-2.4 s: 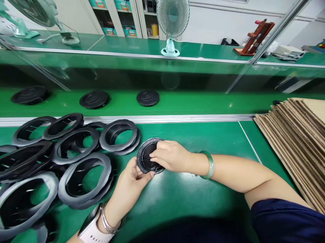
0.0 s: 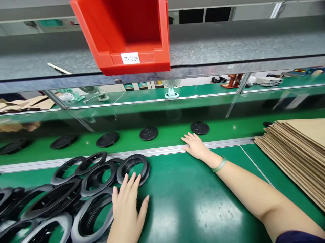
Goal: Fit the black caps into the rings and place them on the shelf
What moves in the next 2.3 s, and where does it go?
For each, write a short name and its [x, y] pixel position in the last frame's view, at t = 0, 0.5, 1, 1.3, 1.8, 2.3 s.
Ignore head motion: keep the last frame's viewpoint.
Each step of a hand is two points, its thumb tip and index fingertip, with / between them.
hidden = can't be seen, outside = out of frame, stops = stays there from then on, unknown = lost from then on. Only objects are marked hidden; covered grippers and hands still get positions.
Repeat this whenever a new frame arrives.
black plastic ring: [133, 168] [138, 185] [155, 206] [167, 221] [170, 221] [172, 209]
black plastic ring: [136, 173] [141, 183] [138, 183] stops
left hand: [144, 197]/[142, 177] [140, 199]/[144, 196] unknown
right hand: [183, 147]/[182, 138] [181, 150]/[179, 142] [181, 150]/[178, 144] [181, 150]/[178, 144] [174, 214]/[154, 202] [173, 198]/[162, 194]

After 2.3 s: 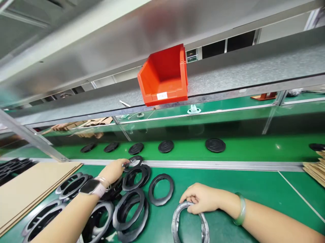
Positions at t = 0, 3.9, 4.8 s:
black plastic ring: [132, 163] hidden [159, 218]
round black cap: [317, 146] [304, 148] [252, 146]
right hand: [191, 214]/[181, 206] [273, 145]/[274, 140] [249, 144]/[251, 144]

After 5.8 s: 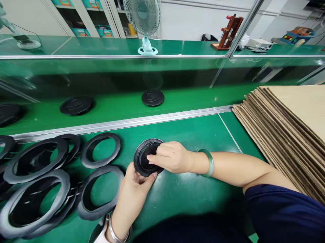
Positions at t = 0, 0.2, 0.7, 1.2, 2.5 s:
right hand: [153, 160]/[149, 160] [154, 159]/[152, 161] [152, 162]/[152, 160] [152, 162]/[146, 153] [149, 159]/[153, 146]

